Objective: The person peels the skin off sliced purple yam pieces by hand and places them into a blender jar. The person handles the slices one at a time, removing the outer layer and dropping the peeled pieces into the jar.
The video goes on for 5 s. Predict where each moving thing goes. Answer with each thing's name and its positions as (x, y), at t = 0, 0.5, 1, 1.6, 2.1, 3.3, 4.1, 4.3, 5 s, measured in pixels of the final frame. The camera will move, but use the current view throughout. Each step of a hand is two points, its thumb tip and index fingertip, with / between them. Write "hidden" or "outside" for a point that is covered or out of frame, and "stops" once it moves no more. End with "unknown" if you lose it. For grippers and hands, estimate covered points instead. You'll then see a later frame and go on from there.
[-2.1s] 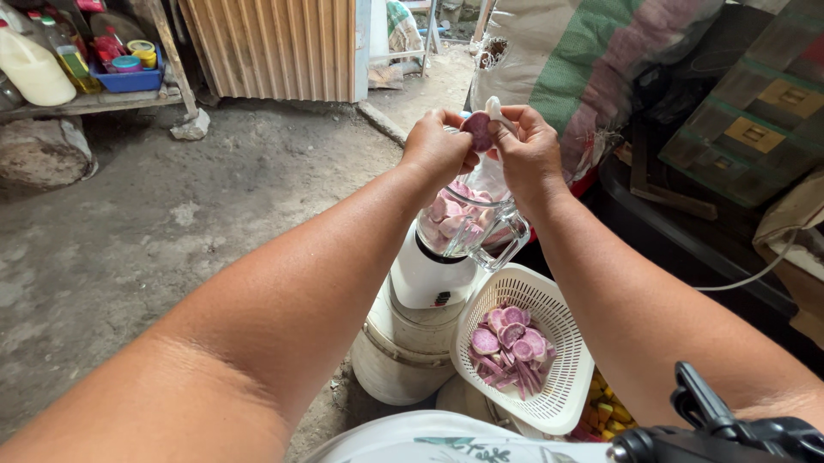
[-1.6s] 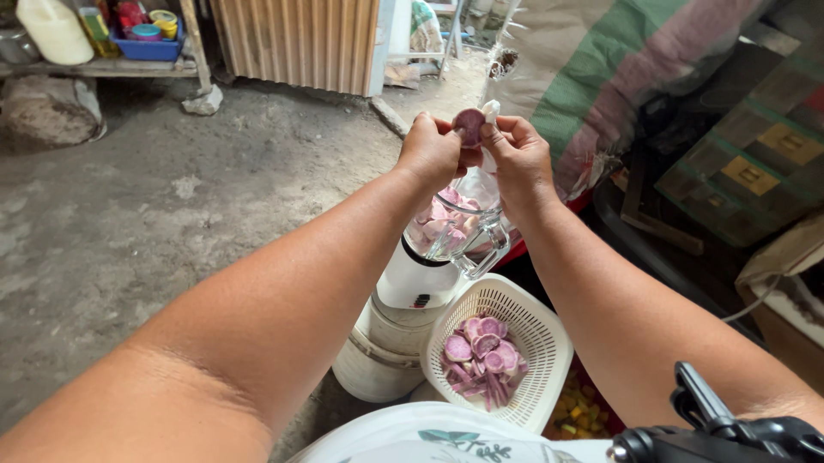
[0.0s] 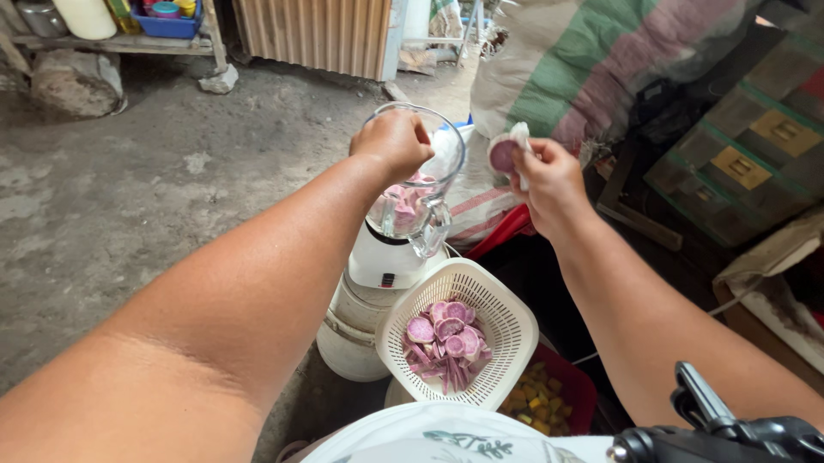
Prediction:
crumpled white tissue: (520, 144) (498, 293) (504, 284) (516, 283) (504, 224) (422, 102) (440, 90) (418, 98) (424, 101)
round purple yam slice: (503, 154) (489, 312) hidden hidden hidden hidden hidden hidden hidden
purple yam slice: hidden hidden hidden hidden hidden (415, 134) (425, 121) (422, 124) (418, 130)
left hand: (436, 153)/(427, 146) (433, 183)/(423, 173) (430, 196)/(415, 191) (434, 187)/(428, 179) (439, 175)/(433, 164) (406, 83)/(437, 120) (420, 107)/(420, 117) (420, 107)/(419, 121) (422, 106)/(426, 121)
right hand: (516, 149)/(515, 148) (497, 300)/(495, 297) (503, 289)/(499, 288) (513, 284)/(509, 283) (501, 221)/(497, 219) (418, 113)/(418, 105) (442, 95)/(435, 90) (427, 104)/(418, 96) (424, 106)/(421, 108)

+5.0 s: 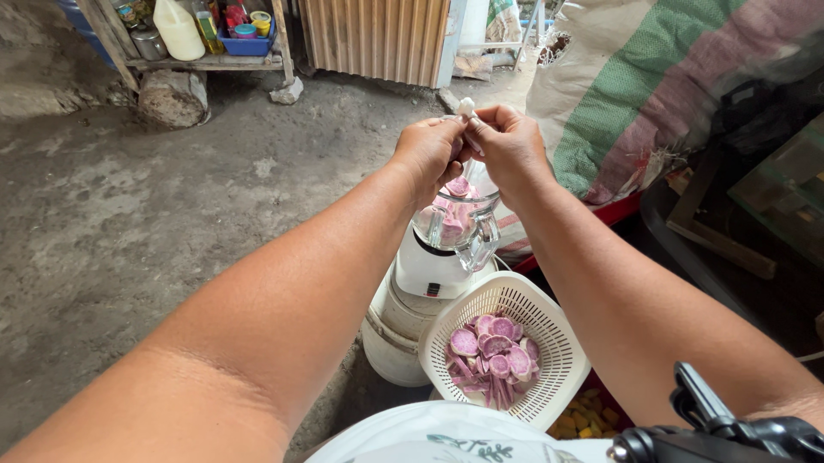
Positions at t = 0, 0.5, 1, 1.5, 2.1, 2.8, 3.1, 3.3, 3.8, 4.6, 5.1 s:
crumpled white tissue: (467, 111) (496, 106) (465, 113) (470, 115) (484, 113) (469, 118) (480, 124) (479, 127) (489, 128) (488, 117) (493, 126)
purple yam slice: (460, 139) (472, 125) (457, 137) (461, 131) (455, 127) (457, 132) (459, 129) (460, 130) (470, 128) stops
left hand: (465, 116)/(468, 131) (463, 118)/(465, 121) (457, 118)/(460, 124) (461, 117)/(465, 119) (450, 112)/(458, 127) (461, 126)/(462, 121) (460, 119)/(458, 128) (462, 120)/(458, 126) (474, 124)/(468, 133) stops
right hand: (467, 116)/(464, 118) (498, 104)/(497, 103) (463, 132)/(460, 116) (461, 130)/(469, 125) (486, 108)/(487, 98) (461, 128)/(464, 103) (462, 127)/(470, 115) (467, 124)/(470, 115) (485, 116)/(488, 112) (482, 116)/(486, 107) (490, 111)/(491, 110)

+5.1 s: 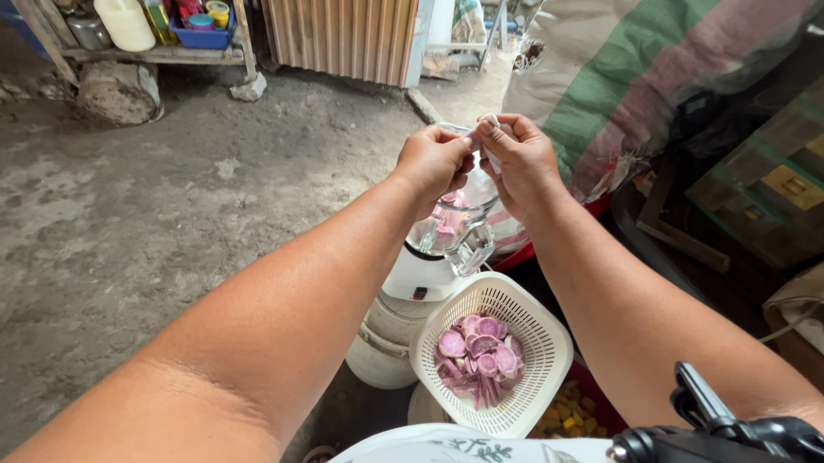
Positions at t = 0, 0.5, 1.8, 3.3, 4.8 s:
crumpled white tissue: (491, 135) (536, 158) (471, 144) (472, 147) (470, 134)
purple yam slice: (474, 139) (520, 162) hidden hidden hidden
purple yam slice: hidden (446, 160) (458, 144) (458, 157) (462, 147)
left hand: (471, 139)/(466, 143) (456, 145)/(456, 147) (461, 148)/(470, 133) (455, 163)/(479, 145) (460, 146)/(451, 139)
right hand: (489, 122)/(488, 120) (532, 149)/(530, 149) (469, 127)/(476, 124) (454, 164)/(476, 150) (462, 152)/(465, 134)

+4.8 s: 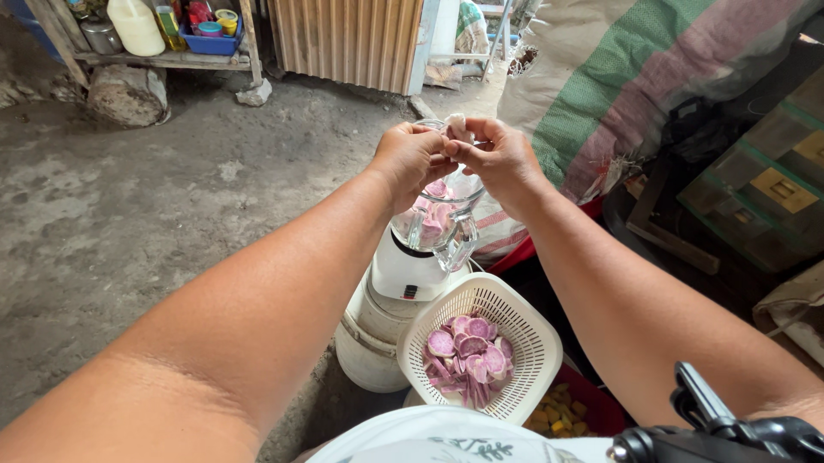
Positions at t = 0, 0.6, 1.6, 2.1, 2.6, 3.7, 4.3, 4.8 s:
crumpled white tissue: (457, 127) (463, 129) (460, 130) (473, 137) (526, 163) (562, 194) (479, 130) (473, 134)
purple yam slice: (449, 140) (455, 139) (456, 139) (461, 140) (513, 169) hidden hidden hidden
left hand: (447, 140)/(439, 133) (447, 131)/(449, 130) (458, 135)/(449, 131) (465, 143)/(454, 137) (471, 153)/(472, 159) (483, 191)/(467, 209) stops
right hand: (448, 145)/(452, 127) (453, 144)/(458, 133) (466, 135)/(466, 126) (469, 127)/(473, 128) (526, 163)/(525, 161) (566, 187)/(567, 188) (479, 116)/(484, 121) (474, 126)/(478, 127)

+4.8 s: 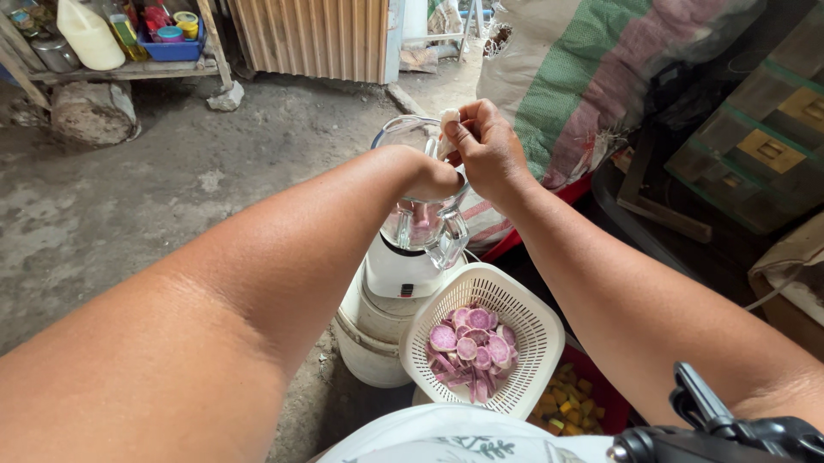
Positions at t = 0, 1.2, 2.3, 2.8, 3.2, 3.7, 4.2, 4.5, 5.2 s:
crumpled white tissue: (448, 129) (454, 123) (430, 137) (464, 120) (442, 121) (426, 137) (458, 116) (454, 112) (451, 121)
dark-skinned purple yam slice: hidden hidden (415, 148) (418, 140) (429, 141) (419, 151) (440, 143) (435, 137) (431, 132)
left hand: (463, 190)/(448, 202) (432, 206)/(440, 201) (412, 129)/(423, 133) (398, 142)/(406, 125) (422, 137)/(432, 145) (423, 141)/(436, 149) (435, 145)/(440, 149) (432, 136)/(431, 139) (432, 124)/(423, 118)
right hand: (448, 121)/(452, 121) (456, 115)/(459, 118) (433, 135)/(441, 133) (465, 106)/(469, 109) (439, 110)/(447, 111) (428, 128)/(435, 122) (459, 106)/(468, 110) (452, 104)/(457, 109) (446, 116)/(457, 120)

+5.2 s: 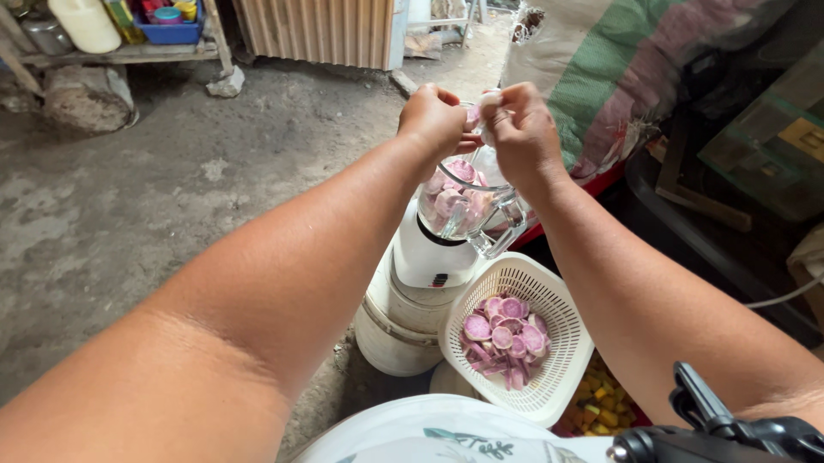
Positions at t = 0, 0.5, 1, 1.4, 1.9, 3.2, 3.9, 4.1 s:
crumpled white tissue: (491, 105) (491, 116) (485, 121) (489, 110) (486, 115) (500, 121) (524, 295) (542, 225)
dark-skinned purple yam slice: (472, 117) (474, 132) (454, 133) (446, 121) (472, 114) (484, 128) (517, 310) (517, 310)
left hand: (471, 109)/(461, 103) (479, 135)/(478, 120) (467, 111)/(473, 137) (469, 122)/(470, 124) (466, 113)/(469, 129) (460, 99)/(450, 129) (475, 143)/(493, 117) (473, 129)/(481, 107)
right hand: (487, 101)/(497, 104) (495, 114)/(500, 111) (483, 107)/(493, 116) (489, 102)/(494, 109) (483, 113)/(489, 111) (499, 111)/(502, 111) (523, 284)/(527, 284) (540, 217)/(545, 212)

